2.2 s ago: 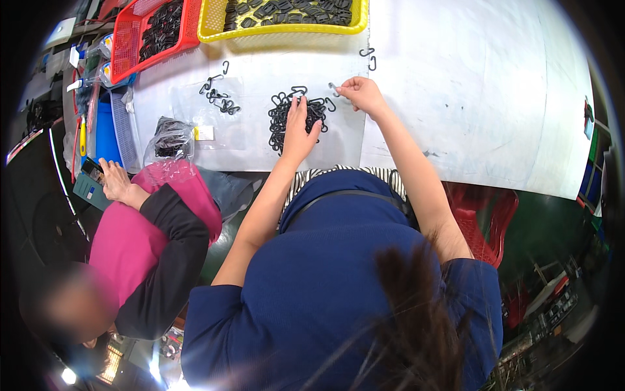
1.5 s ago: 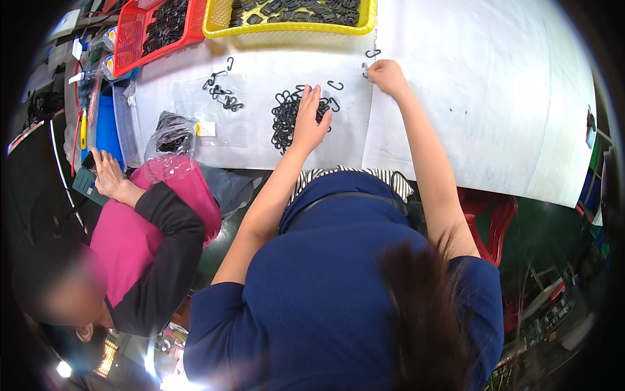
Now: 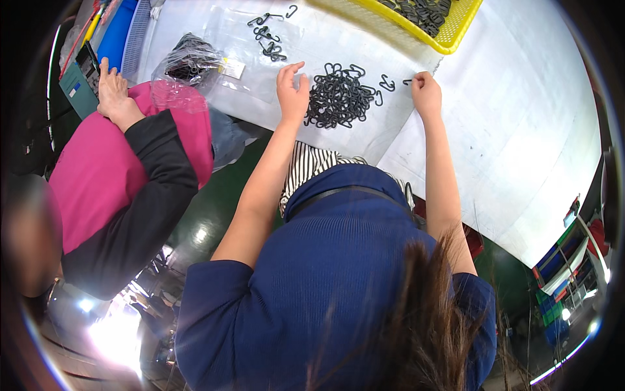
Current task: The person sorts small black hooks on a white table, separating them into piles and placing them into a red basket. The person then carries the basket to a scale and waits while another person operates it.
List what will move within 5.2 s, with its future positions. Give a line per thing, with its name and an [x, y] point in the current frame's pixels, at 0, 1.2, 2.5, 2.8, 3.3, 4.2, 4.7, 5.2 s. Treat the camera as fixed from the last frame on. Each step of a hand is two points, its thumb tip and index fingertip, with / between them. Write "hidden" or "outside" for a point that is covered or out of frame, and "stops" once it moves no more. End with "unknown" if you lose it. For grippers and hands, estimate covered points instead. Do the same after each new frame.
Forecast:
small black hook: [409, 82] [390, 76] hidden hidden hidden hidden hidden hidden
linked black hooks: [284, 14] [284, 14] [314, 37] [337, 52] [345, 61] [345, 78] [345, 80] [339, 79]
left hand: [304, 76]/[304, 66] [336, 64]/[336, 57] [309, 38]/[313, 40] [332, 55]/[343, 50] [340, 60]/[353, 59] [341, 80]/[354, 74] [335, 77]/[346, 75] [332, 78]/[339, 79]
right hand: [413, 80]/[414, 79] [394, 73]/[392, 75] [375, 66]/[374, 65] [341, 64]/[339, 72] [338, 81]/[333, 78] [340, 91]/[336, 94] [350, 84]/[348, 89] [351, 85]/[345, 84]

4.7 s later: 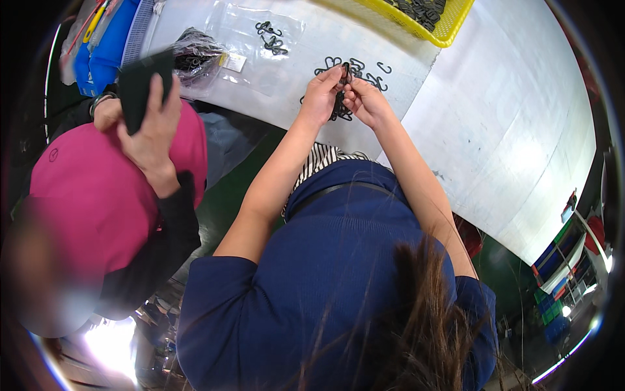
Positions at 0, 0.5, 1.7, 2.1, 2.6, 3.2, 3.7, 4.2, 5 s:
small black hook: hidden hidden hidden hidden [262, 35] [309, 49] [317, 65] [315, 58] hidden
left hand: [336, 69]/[346, 68] [333, 70]/[340, 72] [331, 88]/[331, 86] [316, 71]/[312, 63] [270, 33]/[265, 31] [304, 56]/[311, 59] [309, 65]/[314, 73] [306, 63]/[312, 68] [291, 75]/[290, 63]
right hand: [350, 77]/[348, 82] [351, 78]/[345, 78] [366, 77]/[370, 83] [375, 86]/[377, 87] [342, 68]/[345, 67] [319, 54]/[315, 46] [333, 61]/[332, 64] [336, 81]/[335, 76] [285, 33]/[291, 34]

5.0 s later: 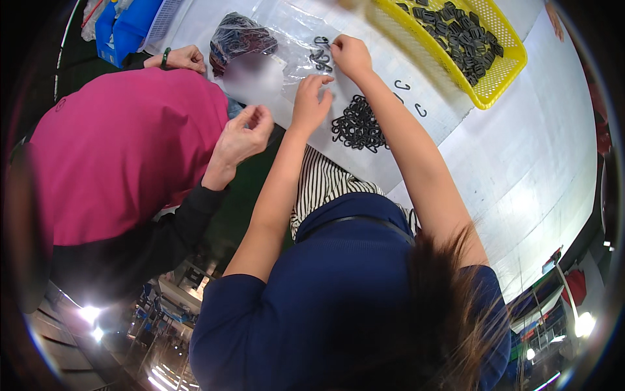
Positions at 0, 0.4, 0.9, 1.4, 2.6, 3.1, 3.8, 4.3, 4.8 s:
small black hook: hidden hidden hidden hidden [318, 55] [336, 64] hidden hidden hidden
small black hook: hidden hidden hidden hidden hidden [325, 69] [328, 82] [323, 83] [319, 81]
left hand: [328, 92]/[330, 80] [362, 104]/[363, 84] [374, 114]/[375, 104] [368, 119]/[362, 119] [322, 65]/[309, 64] [322, 74]/[318, 73] [324, 85]/[322, 77] [318, 86]/[315, 78] [315, 85]/[311, 78]
right hand: [330, 44]/[335, 46] [379, 92]/[381, 105] [389, 102]/[389, 116] [383, 113]/[389, 125] [325, 62]/[322, 55] [342, 67]/[341, 65] [394, 99]/[394, 96] [355, 80]/[356, 71] [330, 80]/[330, 77]

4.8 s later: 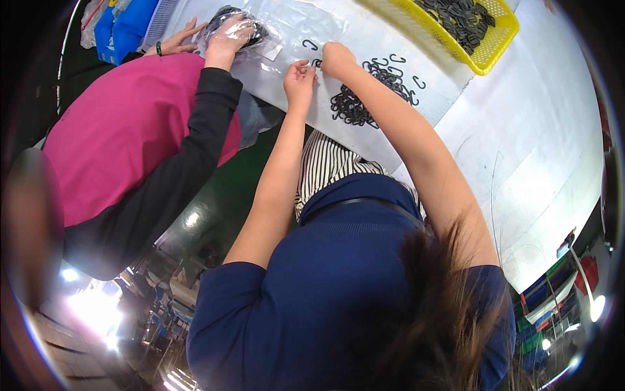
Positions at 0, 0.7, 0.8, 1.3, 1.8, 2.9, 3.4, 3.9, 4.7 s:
pile of small black hooks: [366, 98] [366, 98] [366, 98] [366, 98] [366, 98] [371, 98] [380, 101] [375, 96] [377, 96]
small black hook: [310, 45] [310, 45] [310, 45] [316, 51] [359, 71] hidden hidden hidden hidden
left hand: [313, 68]/[308, 62] [319, 69]/[316, 64] [313, 54]/[308, 49] [314, 52]/[307, 53] [356, 72]/[351, 68] [375, 98]/[360, 61] [392, 111]/[386, 75] [371, 130]/[366, 86] [371, 113]/[370, 86]
right hand: [327, 62]/[327, 59] [376, 84]/[376, 82] [378, 88]/[379, 86] [385, 107]/[384, 104] [408, 116]/[407, 113] [363, 70]/[369, 46] [391, 94]/[391, 78] [370, 73]/[373, 55] [335, 48]/[337, 48]

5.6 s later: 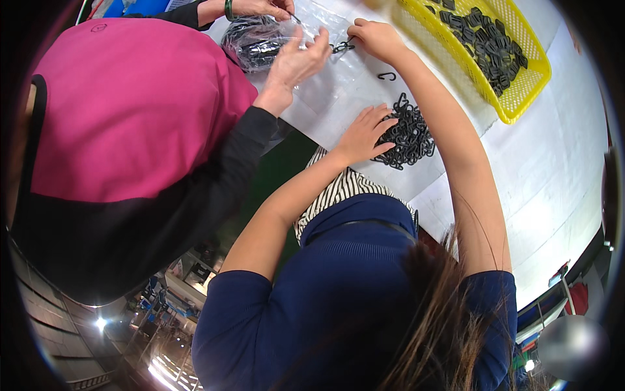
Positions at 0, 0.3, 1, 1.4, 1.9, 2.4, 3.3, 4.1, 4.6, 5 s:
tangled bunch of black hooks: [342, 46] [366, 40] [407, 61] [390, 73] [371, 69] [365, 67] [355, 66] [360, 74] [362, 72] [357, 90]
left hand: [393, 146]/[395, 120] [392, 145]/[395, 121] [400, 65]/[406, 55] [387, 73]/[388, 69] [359, 64]/[363, 64] [352, 62]/[358, 62] [349, 63]/[356, 63] [357, 75]/[359, 79] [360, 74]/[363, 81] [356, 92]/[357, 95]
right hand: [357, 39]/[351, 35] [387, 42]/[387, 43] [419, 68]/[413, 67] [416, 106]/[420, 100] [393, 75]/[393, 70] [391, 69]/[389, 64] [370, 79]/[370, 76] [370, 79]/[371, 78] [390, 85]/[392, 83] [402, 95]/[403, 86]

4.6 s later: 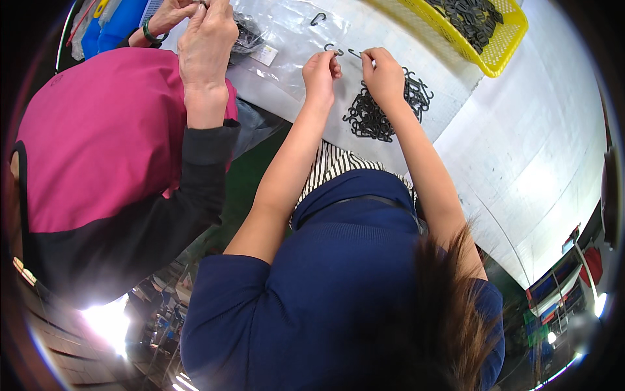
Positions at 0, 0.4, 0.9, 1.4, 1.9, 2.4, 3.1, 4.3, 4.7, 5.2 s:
tangled bunch of black hooks: [333, 49] [331, 68] hidden hidden hidden hidden hidden hidden hidden hidden
left hand: [331, 51]/[334, 57] [330, 70]/[331, 72] [339, 87]/[336, 78] [334, 78]/[333, 74] stops
right hand: [363, 57]/[365, 55] [377, 64]/[377, 56] [327, 17]/[323, 16] [401, 60]/[400, 55] [383, 57]/[384, 51] [390, 68]/[390, 64] [398, 73]/[404, 60] [371, 68]/[372, 63] [341, 54]/[344, 42] [363, 48]/[366, 39]

